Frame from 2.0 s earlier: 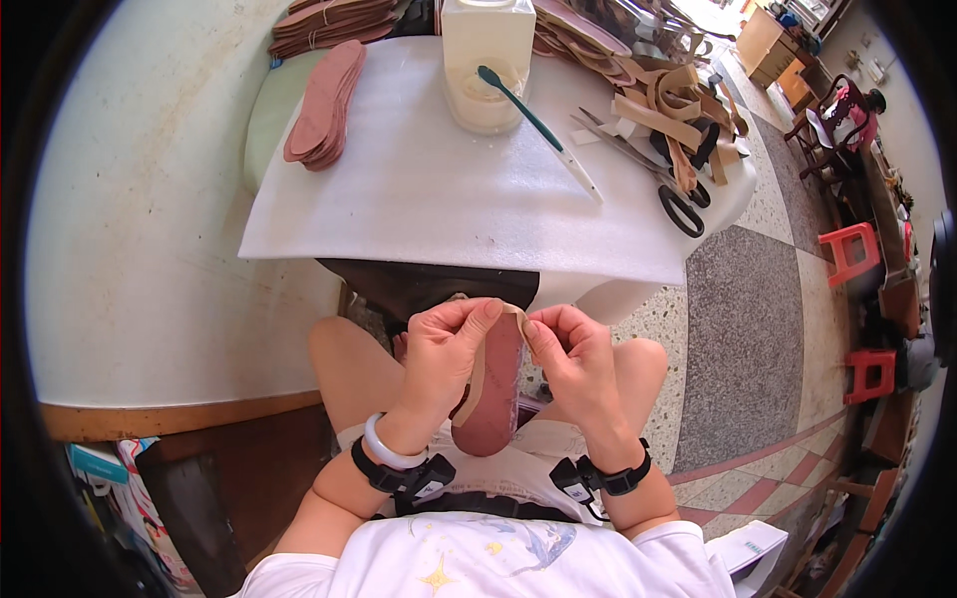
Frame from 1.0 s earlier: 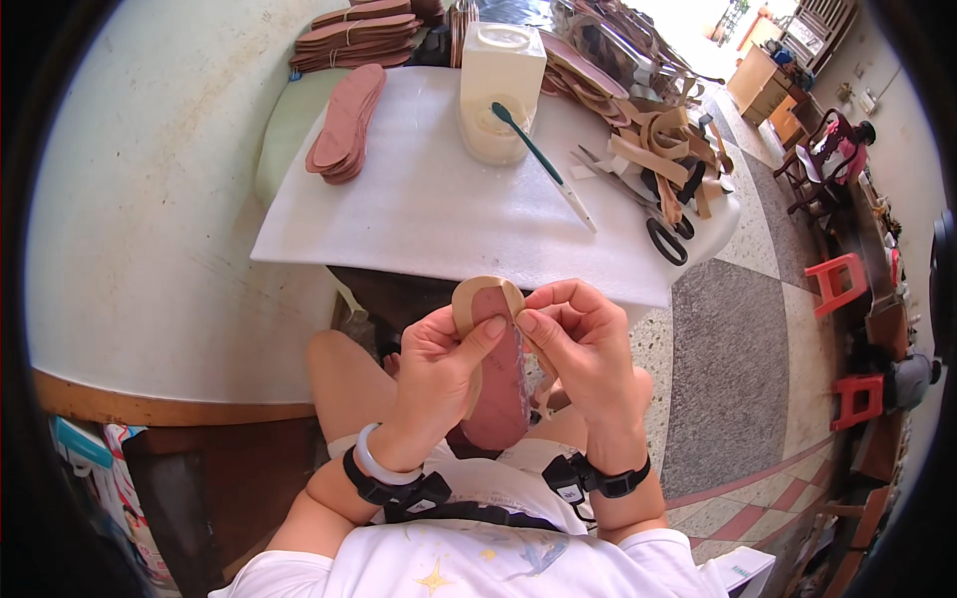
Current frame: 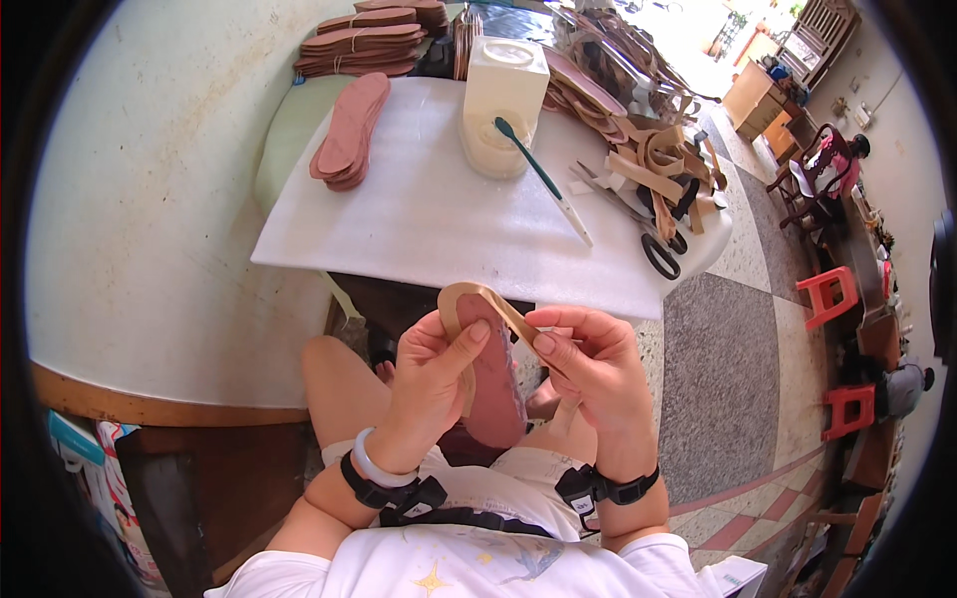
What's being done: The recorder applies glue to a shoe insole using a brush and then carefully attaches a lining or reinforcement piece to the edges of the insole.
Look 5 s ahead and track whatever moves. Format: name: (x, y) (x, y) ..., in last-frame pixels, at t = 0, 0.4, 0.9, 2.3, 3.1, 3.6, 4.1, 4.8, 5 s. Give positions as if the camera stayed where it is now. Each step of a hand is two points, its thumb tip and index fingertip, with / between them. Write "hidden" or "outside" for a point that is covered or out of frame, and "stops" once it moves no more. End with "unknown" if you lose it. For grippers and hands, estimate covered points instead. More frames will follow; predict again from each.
beige edging strip: (473, 287) (470, 285) (474, 292) (444, 261) (447, 270) (471, 278) (467, 269) (458, 272) (453, 269)
left hand: (480, 328)/(490, 307) (478, 328)/(488, 312) (489, 327)/(497, 303) (452, 290)/(473, 282) (454, 296)/(476, 288) (477, 306)/(487, 302) (475, 297)/(486, 291) (465, 295)/(478, 293) (462, 292)/(477, 287)
right hand: (541, 340)/(532, 318) (520, 346)/(514, 324) (524, 355)/(528, 325) (533, 366)/(520, 345) (537, 388)/(517, 365) (537, 411)/(525, 373) (539, 398)/(527, 367) (561, 421)/(548, 393) (562, 430)/(546, 401)

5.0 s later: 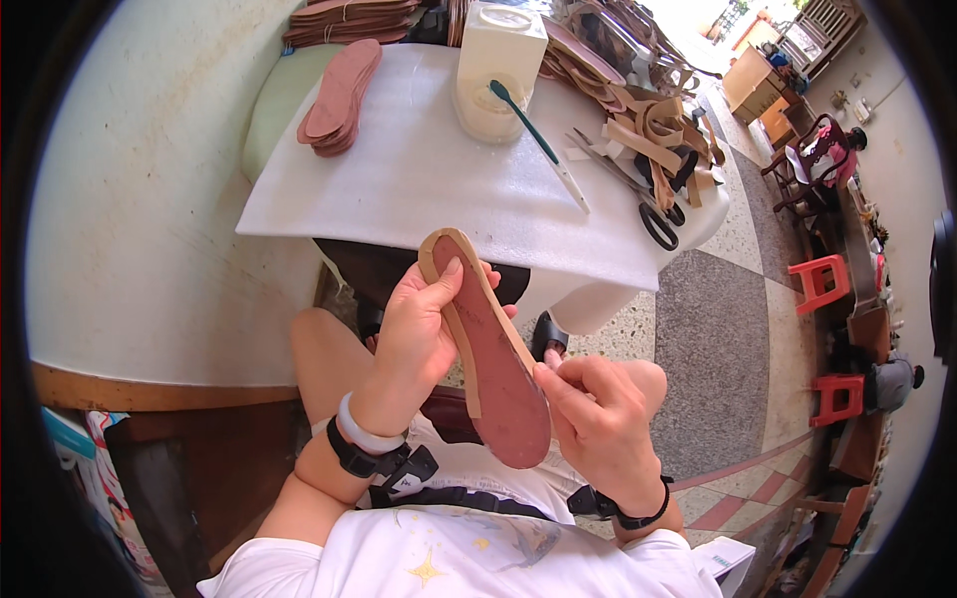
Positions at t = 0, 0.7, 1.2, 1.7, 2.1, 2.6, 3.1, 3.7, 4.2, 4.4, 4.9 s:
pink shoe insole: (487, 350) (477, 325) (504, 339) (502, 347) (490, 342) (460, 316) (478, 353) (504, 389) (492, 380) (497, 381) (501, 374)
beige edging strip: (446, 233) (421, 216) (474, 241) (475, 247) (456, 238) (395, 208) (455, 321) (403, 350) (384, 344) (389, 334) (399, 344)
left hand: (454, 258)/(470, 253) (431, 241)/(445, 237) (484, 273)/(495, 262) (481, 277)/(488, 260) (463, 265)/(474, 255) (408, 235)/(417, 228) (415, 281)/(395, 247) (522, 362)/(528, 351) (504, 361)/(509, 352) (509, 362)/(517, 353) (506, 351)/(511, 341)
right hand: (558, 403)/(543, 372) (551, 420)/(537, 390) (535, 294)/(529, 290) (514, 297)/(508, 295) (512, 334)/(508, 341) (524, 352)/(517, 360) (557, 348)/(559, 349) (579, 371)/(570, 354) (569, 381)/(569, 367) (550, 361)/(551, 353) (564, 360)/(572, 360)

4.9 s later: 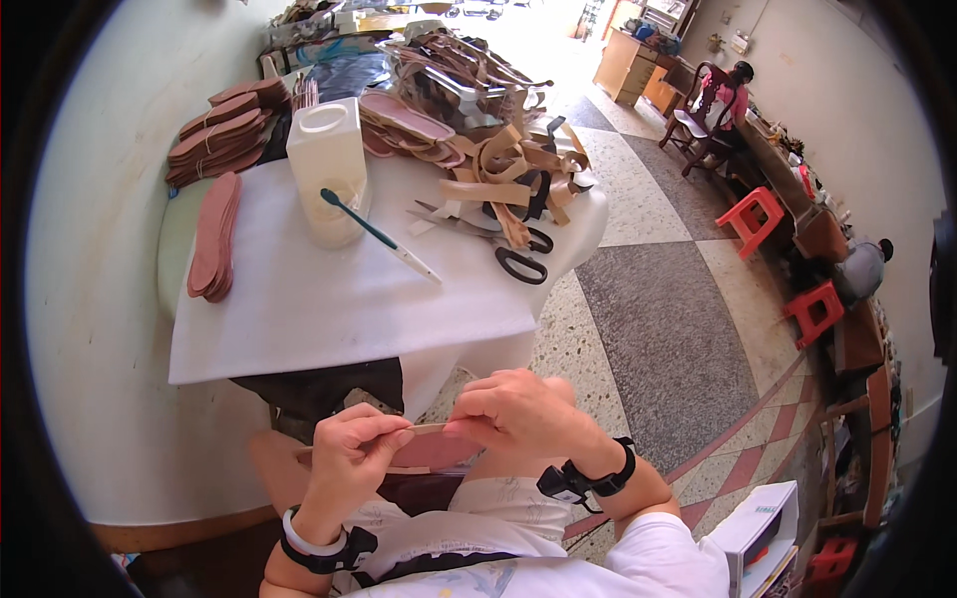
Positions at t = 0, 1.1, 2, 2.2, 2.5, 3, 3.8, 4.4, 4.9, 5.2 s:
pink shoe insole: (419, 450) (316, 339) stops
beige edging strip: (301, 454) (365, 417) stops
beige edging strip: hidden (588, 138) (612, 148) (593, 173) (552, 123) (501, 149) (576, 120) (501, 324) (508, 367) (513, 400)
left hand: (404, 433)/(405, 423) (282, 309)/(251, 284) (275, 348)/(248, 308) (281, 355)/(253, 311) (284, 366)/(259, 323) (271, 376)/(251, 338) (444, 306)/(460, 286) (521, 330)/(533, 317) (512, 426)/(529, 421) (483, 464)/(495, 461)
right hand: (455, 427)/(467, 424) (622, 121)/(607, 124) (603, 119)/(586, 97) (590, 144)/(590, 141) (561, 109)/(556, 105) (510, 150)/(515, 158) (690, 127)/(668, 96) (597, 384)/(577, 381) (526, 332)/(516, 324) (566, 323)/(554, 311)

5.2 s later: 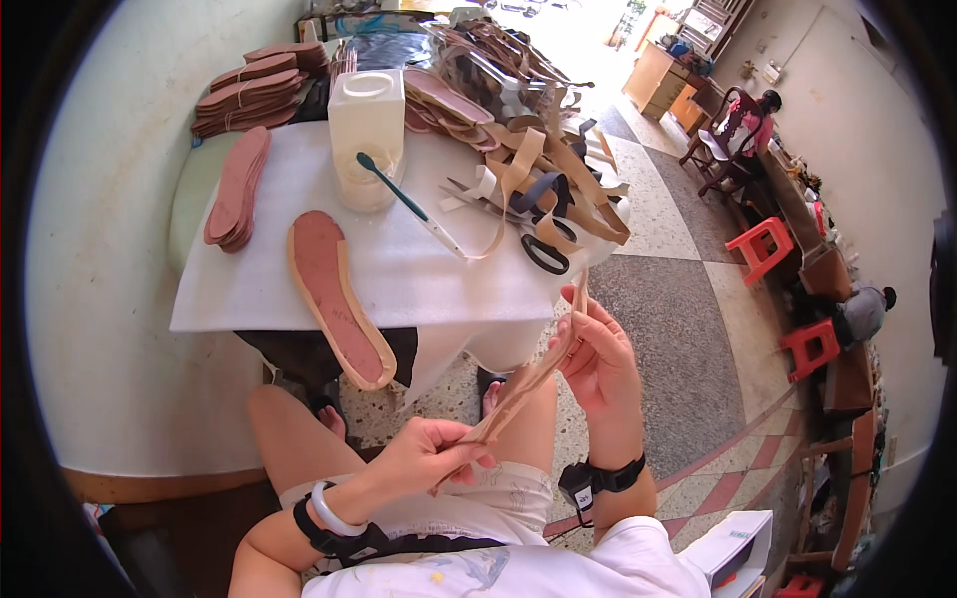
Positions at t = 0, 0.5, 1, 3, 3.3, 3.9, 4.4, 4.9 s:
pink shoe insole: (335, 300) (335, 300) (335, 300) (398, 446) (398, 442) (394, 443) stops
beige edging strip: (378, 384) (378, 384) (378, 384) (375, 469) (378, 464) (374, 465) (366, 474) (358, 468)
beige edging strip: (523, 384) (523, 405) (546, 409) (456, 405) (431, 396) (428, 399) (429, 407) (438, 406)
left hand: (485, 446)/(496, 444) (444, 472)/(450, 471) (435, 480)/(443, 467) (425, 411)/(428, 404) (421, 405)/(426, 393) (420, 405)/(425, 394) (417, 409)/(429, 405) (419, 403)/(423, 402)
right hand: (586, 314)/(575, 301) (630, 312)/(617, 305) (664, 311)/(653, 304) (472, 395)/(451, 389) (471, 405)/(443, 400) (479, 428)/(444, 398) (472, 435)/(437, 409) (466, 420)/(443, 398)

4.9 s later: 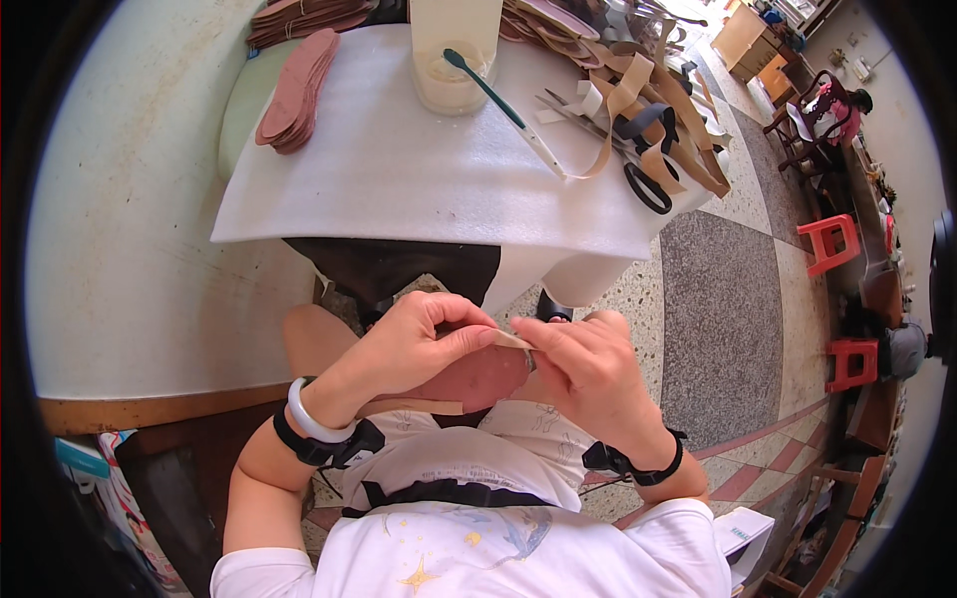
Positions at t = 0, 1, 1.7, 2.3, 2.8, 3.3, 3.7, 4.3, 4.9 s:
pink shoe insole: (449, 381) (474, 336) (499, 334) (495, 343) (494, 335) (489, 344) (483, 345) (481, 328) (489, 343)
beige edging strip: (411, 405) (429, 417) (443, 403) (457, 389) (466, 423) (489, 442) (495, 449) (509, 441) (497, 444)
beige edging strip: (511, 341) (512, 262) (522, 277) (524, 288) (520, 261) (498, 253) (487, 245) (475, 222) (484, 249)
left hand: (491, 336)/(493, 334) (482, 265)/(486, 265) (506, 282)/(501, 272) (506, 292)/(504, 277) (484, 263)/(493, 268) (486, 266)/(496, 271) (458, 246)/(484, 259) (435, 223)/(474, 237) (480, 258)/(486, 278)
right hand: (540, 361)/(520, 334) (551, 311)/(543, 273) (545, 276)/(547, 275) (541, 277)/(533, 281) (546, 296)/(548, 274) (536, 290)/(529, 268) (539, 300)/(522, 269) (528, 308)/(501, 249) (501, 247)/(510, 255)

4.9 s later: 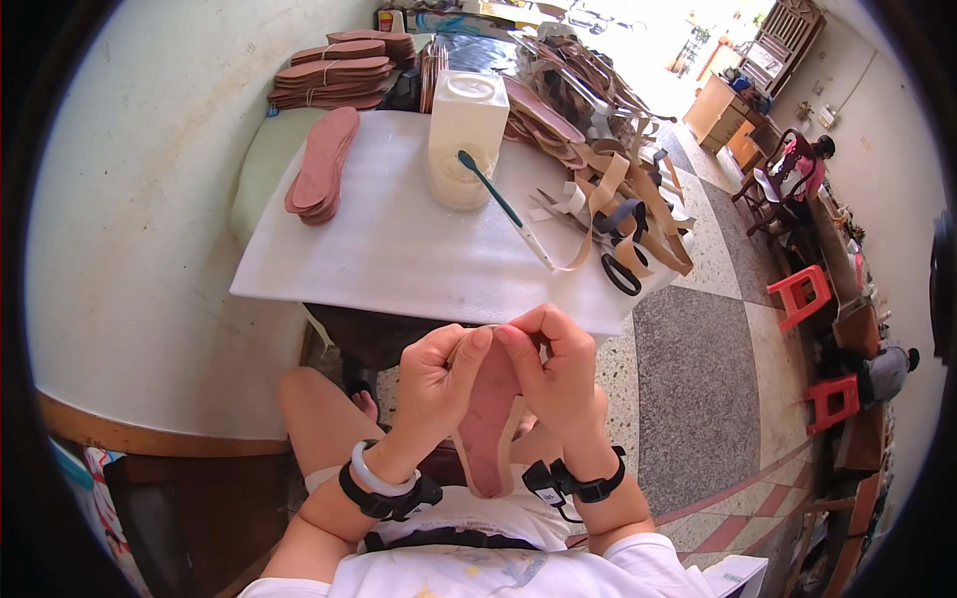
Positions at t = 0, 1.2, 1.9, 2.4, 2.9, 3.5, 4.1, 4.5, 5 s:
pink shoe insole: (487, 407) (474, 374) (457, 380) (428, 353) (410, 356) (398, 370) (410, 334) (461, 332) (525, 319)
beige edging strip: (493, 495) (511, 447) (502, 465) (494, 433) (464, 444) (423, 451) (457, 453) (496, 455) (551, 425)
beige edging strip: (490, 327) (473, 302) (446, 302) (409, 280) (397, 274) (401, 293) (408, 223) (468, 219) (536, 225)
black-handled scissors: (598, 241) (598, 241) (598, 241) (598, 241) (607, 244) (632, 261) (635, 275) (675, 198) (624, 231)
left hand: (489, 334)/(490, 351) (460, 305)/(470, 301) (446, 319)/(454, 308) (431, 306)/(423, 289) (419, 307)/(408, 290) (417, 334)/(411, 314) (427, 264)/(420, 244) (480, 253)/(477, 239) (545, 255)/(545, 243)
right hand: (505, 326)/(511, 333) (499, 366)/(501, 330) (503, 370)/(493, 348) (508, 369)/(506, 341) (632, 271)/(629, 242) (651, 308)/(661, 286) (656, 301)/(657, 265) (640, 237)/(645, 223) (562, 286)/(578, 269)

